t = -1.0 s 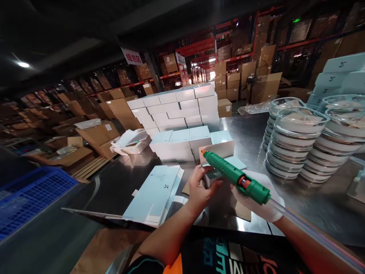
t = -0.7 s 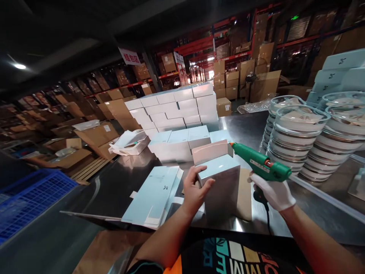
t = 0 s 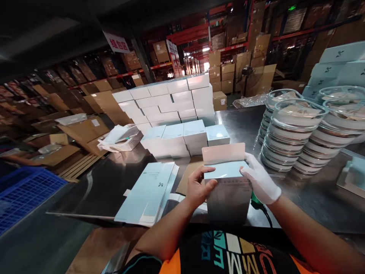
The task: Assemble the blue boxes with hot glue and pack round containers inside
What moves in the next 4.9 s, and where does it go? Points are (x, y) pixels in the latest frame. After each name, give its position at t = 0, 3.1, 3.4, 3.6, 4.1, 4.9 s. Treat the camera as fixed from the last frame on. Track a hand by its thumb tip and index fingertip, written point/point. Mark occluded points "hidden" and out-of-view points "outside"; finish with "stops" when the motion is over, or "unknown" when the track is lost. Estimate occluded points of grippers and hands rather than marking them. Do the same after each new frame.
round lidded glass container: (297, 118) (297, 118) (230, 184) (228, 184) (227, 179) hidden
right hand: (235, 164)/(232, 154) (240, 154)/(227, 147) (256, 196)/(258, 167) (246, 192)/(235, 182) (245, 184)/(243, 179) (239, 175)/(243, 182)

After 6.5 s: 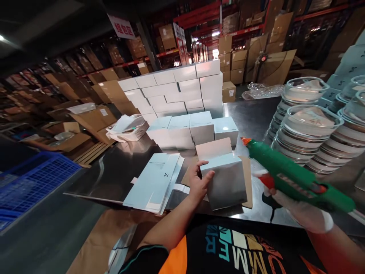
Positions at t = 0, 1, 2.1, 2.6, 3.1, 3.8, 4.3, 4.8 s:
light blue box: (224, 179) (227, 180) (220, 179) (240, 178) (242, 177) (226, 126) (232, 120) (232, 120)
light blue box: (153, 181) (153, 181) (153, 181) (153, 181) (153, 181) (158, 183) (191, 169) (231, 173)
left hand: (213, 170)/(207, 164) (211, 170)/(209, 164) (220, 188)/(222, 179) (220, 193)/(229, 183) (219, 194)/(223, 173) (153, 172)/(146, 173) (174, 161)/(174, 162) (222, 175)/(201, 152)

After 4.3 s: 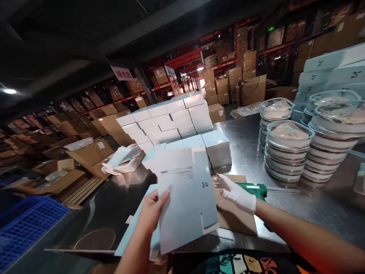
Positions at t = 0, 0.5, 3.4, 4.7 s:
light blue box: (186, 198) (225, 198) (227, 209) (191, 162)
round lidded glass container: (289, 135) (289, 135) (289, 135) (280, 136)
left hand: (167, 192)/(169, 193) (218, 200)/(195, 177) (210, 197)/(208, 185) (176, 182)/(152, 161)
right hand: (219, 189)/(213, 174) (241, 208)/(228, 172) (239, 177)/(233, 165) (269, 148)/(276, 133)

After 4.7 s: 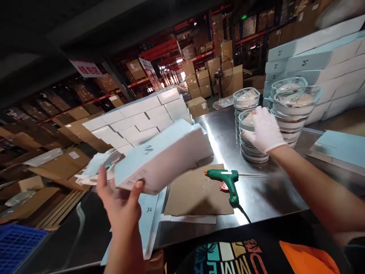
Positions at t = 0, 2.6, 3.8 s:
light blue box: (163, 158) (211, 190) (197, 189)
round lidded glass container: (251, 122) (200, 182) hidden
left hand: (149, 179)/(121, 163) (207, 212)/(194, 186) (190, 196)/(187, 183)
right hand: (239, 134)/(244, 120) (221, 190)/(221, 165) (224, 187)/(228, 177)

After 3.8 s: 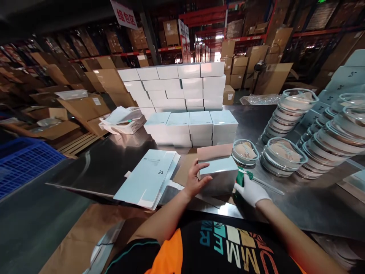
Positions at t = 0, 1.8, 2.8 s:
green hot glue gun: (241, 180) (246, 173) (246, 173)
light blue box: (218, 174) (220, 179) (210, 169)
left hand: (211, 177)/(208, 164) (208, 170)/(205, 162) (212, 179)/(214, 176)
right hand: (238, 182)/(244, 174) (254, 167)/(255, 179) (229, 180)/(224, 177)

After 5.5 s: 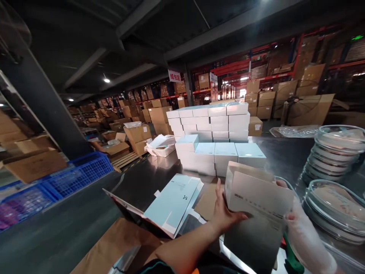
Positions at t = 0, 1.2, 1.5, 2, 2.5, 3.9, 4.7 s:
green hot glue gun: (294, 259) (290, 220) (289, 223) (286, 226) (283, 232) stops
light blue box: (257, 217) (236, 205) (242, 211) (245, 213) (247, 220) (220, 176) (253, 219)
round lidded glass container: (283, 185) (283, 185) (283, 185) (283, 185) (283, 185) (276, 189) (251, 212)
left hand: (251, 221)/(223, 177) (224, 190)/(220, 182) (238, 197)/(230, 186) (240, 202)/(231, 189) (236, 197)/(231, 188) (206, 181)/(190, 160) (231, 243)/(224, 215)
right hand: (278, 206)/(268, 184) (293, 237)/(295, 229) unknown

